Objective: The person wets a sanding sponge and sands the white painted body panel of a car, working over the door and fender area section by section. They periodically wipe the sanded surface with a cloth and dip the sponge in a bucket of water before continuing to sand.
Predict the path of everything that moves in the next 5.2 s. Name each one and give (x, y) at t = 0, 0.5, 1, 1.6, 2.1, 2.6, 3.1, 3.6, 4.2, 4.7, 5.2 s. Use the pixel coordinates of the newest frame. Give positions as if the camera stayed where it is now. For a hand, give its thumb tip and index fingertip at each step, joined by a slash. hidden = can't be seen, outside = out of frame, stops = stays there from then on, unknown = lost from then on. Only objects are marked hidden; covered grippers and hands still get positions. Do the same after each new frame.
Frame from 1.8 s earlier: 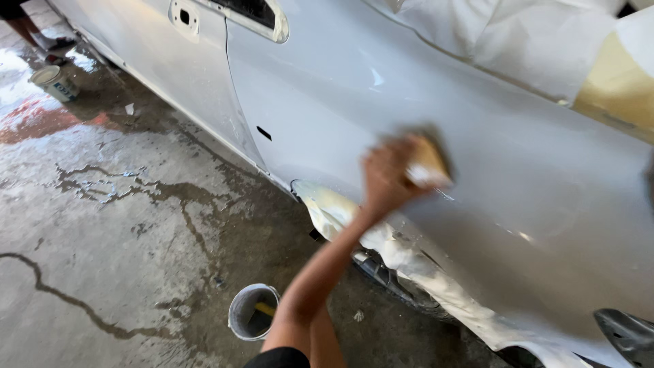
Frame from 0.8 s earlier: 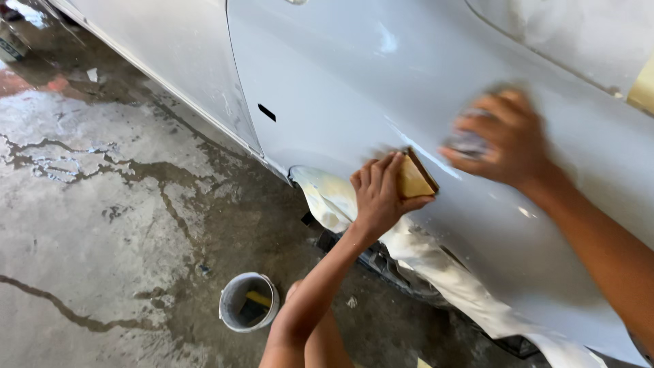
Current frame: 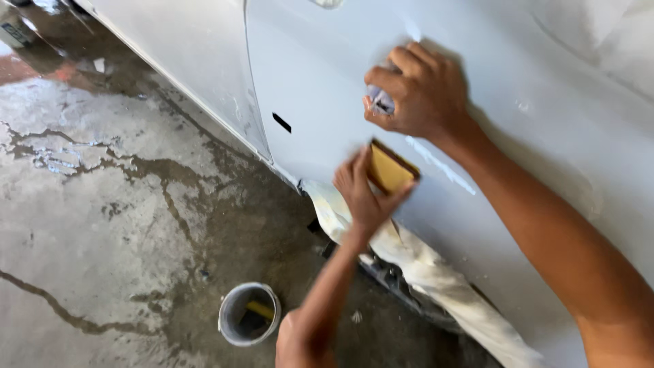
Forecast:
yellow sanding sponge: (389, 170) (364, 135) (290, 54) (279, 65) (315, 109) (352, 156) (397, 137) (427, 172) (403, 191) (637, 284) outside
crumpled lavender cloth: (381, 98) (383, 95) (379, 98) (374, 99) (373, 95) (381, 89) (393, 97) (429, 109) (422, 118) (402, 112) outside
left hand: (412, 174)/(363, 141) (385, 152)/(345, 113) (317, 49)/(273, 34) (302, 57)/(259, 55) (344, 108)/(300, 99) (372, 162)/(330, 129) (421, 167)/(402, 120) (452, 192)/(431, 125) (417, 193)/(423, 133) (423, 112)/(392, 84) outside
right hand: (373, 99)/(378, 84) (372, 100)/(377, 78) (367, 99)/(372, 81) (365, 103)/(369, 81) (366, 103)/(371, 83) (358, 107)/(367, 72) (392, 163)/(388, 109) (414, 223)/(421, 137) (389, 190)/(401, 121) (584, 302)/outside outside

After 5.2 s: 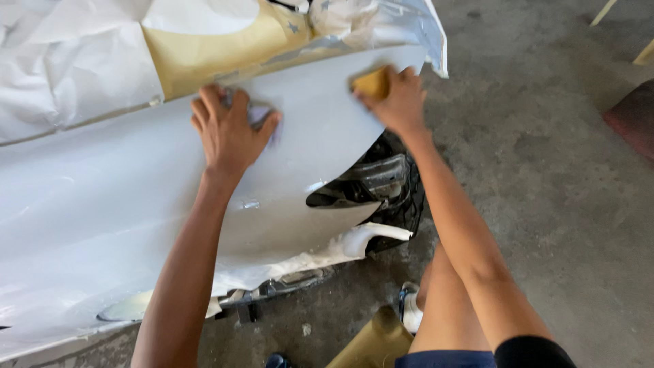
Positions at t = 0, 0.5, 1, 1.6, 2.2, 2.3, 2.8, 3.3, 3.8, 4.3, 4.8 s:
yellow sanding sponge: (372, 85) (344, 103) (339, 108) (338, 115) (313, 134) (308, 135) (314, 133) (376, 88) (350, 95) (362, 78) (361, 72)
crumpled lavender cloth: (260, 118) (267, 112) (262, 112) (283, 98) (264, 103) (260, 105) (212, 126) (278, 104) (298, 99) (296, 75) (283, 55)
left hand: (274, 119)/(245, 105) (271, 104)/(254, 95) (280, 129)/(263, 102) (290, 107)/(282, 95) (278, 110)/(268, 97) (273, 109)/(261, 97) (229, 134)/(215, 122) (288, 114)/(278, 97) (301, 106)/(296, 90) (303, 82)/(290, 63) (293, 62)/(273, 51)
right hand: (348, 94)/(383, 67) (324, 126)/(353, 76) (323, 133)/(337, 94) (325, 139)/(334, 100) (301, 160)/(307, 118) (297, 162)/(304, 121) (304, 157)/(314, 120) (365, 98)/(383, 70) (345, 112)/(356, 82) (352, 94)/(365, 66) (348, 84)/(362, 60)

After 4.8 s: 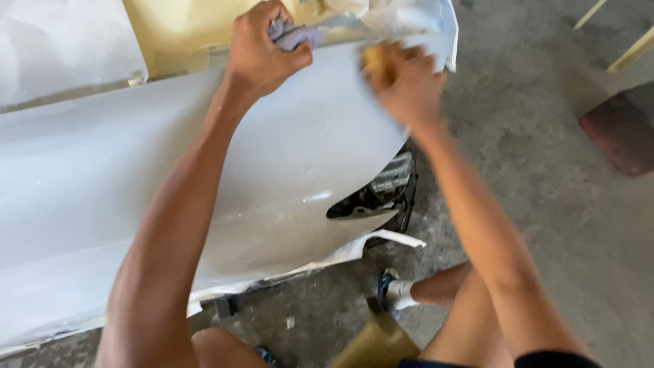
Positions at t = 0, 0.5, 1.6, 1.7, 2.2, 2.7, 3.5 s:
yellow sanding sponge: (378, 63) (394, 53) (349, 95) (346, 106) (357, 82) (381, 58) (382, 61)
crumpled lavender cloth: (294, 36) (300, 41) (293, 25) (294, 30) (302, 39) (323, 58) (310, 45)
left hand: (305, 45)/(283, 29) (307, 48)/(289, 29) (302, 32)/outside (303, 37)/outside (311, 42)/(318, 23) (328, 65)/(324, 46) (325, 57)/(317, 29)
right hand: (364, 76)/(379, 49) (379, 57)/(393, 28) (344, 114)/(355, 82) (340, 132)/(345, 98) (349, 104)/(355, 63) (364, 81)/(380, 55) (364, 86)/(383, 56)

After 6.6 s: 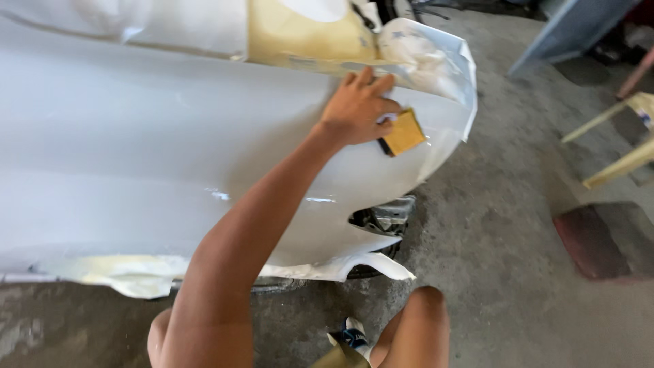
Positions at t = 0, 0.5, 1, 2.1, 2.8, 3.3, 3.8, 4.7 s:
yellow sanding sponge: (403, 132) (390, 130) (425, 117) (388, 149) (445, 128) (414, 138) (393, 154) (441, 119)
crumpled lavender cloth: (385, 114) (378, 107) (376, 108) (374, 125) (409, 104) (413, 97) (415, 94) (412, 100)
left hand: (386, 123)/(396, 113) (381, 116)/(391, 104) (378, 116)/(387, 105) (379, 128)/(381, 116) (413, 110)/(419, 96) (420, 101)/(421, 91) (420, 98)/(422, 88) (413, 102)/(413, 94)

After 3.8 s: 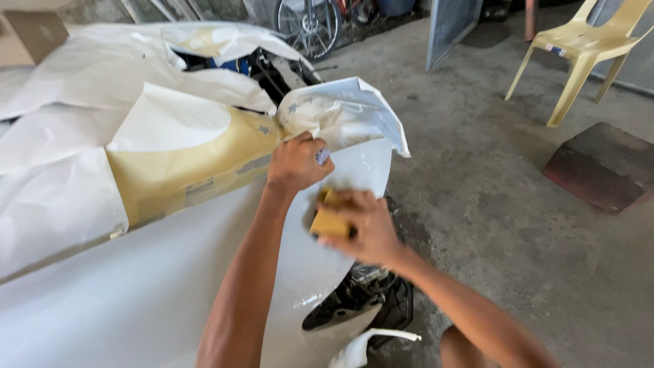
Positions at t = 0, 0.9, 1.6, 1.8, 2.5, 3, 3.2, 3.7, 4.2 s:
yellow sanding sponge: (332, 218) (361, 161) (338, 221) (367, 150) (368, 165) (355, 177) (312, 245) (270, 253) (254, 264)
crumpled lavender cloth: (322, 155) (323, 161) (324, 159) (323, 159) (323, 160) (322, 157) (321, 166) (253, 196) (257, 188)
left hand: (328, 158)/(325, 148) (325, 162)/(321, 156) (326, 162)/(324, 153) (328, 160)/(324, 154) (325, 162)/(322, 155) (327, 158)/(325, 150) (329, 166)/(328, 157) (259, 196)/(259, 184) (262, 190)/(258, 181)
right hand: (327, 222)/(331, 191) (344, 172)/(357, 149) (336, 225)/(339, 194) (351, 152)/(364, 134) (352, 175)/(361, 154) (341, 193)/(355, 170) (308, 260)/(314, 225) (270, 270)/(275, 233) (256, 285)/(257, 247)

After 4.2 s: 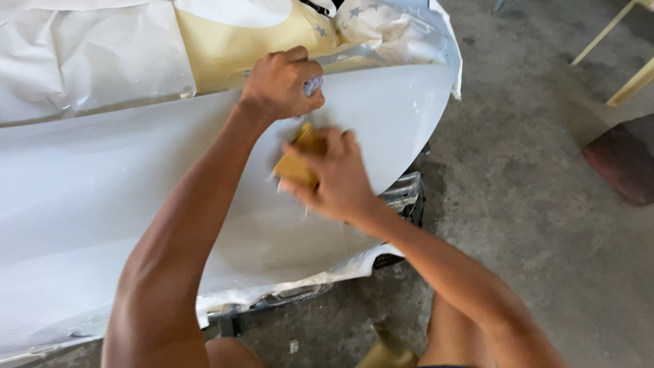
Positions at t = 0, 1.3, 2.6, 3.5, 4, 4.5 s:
yellow sanding sponge: (298, 160) (378, 80) (333, 121) (373, 119) (346, 125) (268, 143)
crumpled lavender cloth: (313, 85) (310, 82) (245, 136) (143, 167) (131, 163) (23, 203)
left hand: (317, 89)/(316, 78) (314, 84)/(314, 72) (249, 135)/(253, 125) (158, 163)/(158, 150) (134, 165)/(135, 151) (51, 192)/(37, 175)
right hand: (299, 179)/(304, 144) (356, 96)/(370, 70) (328, 142)/(336, 114) (347, 146)/(348, 114) (326, 165)/(319, 130) (261, 188)/(242, 153)

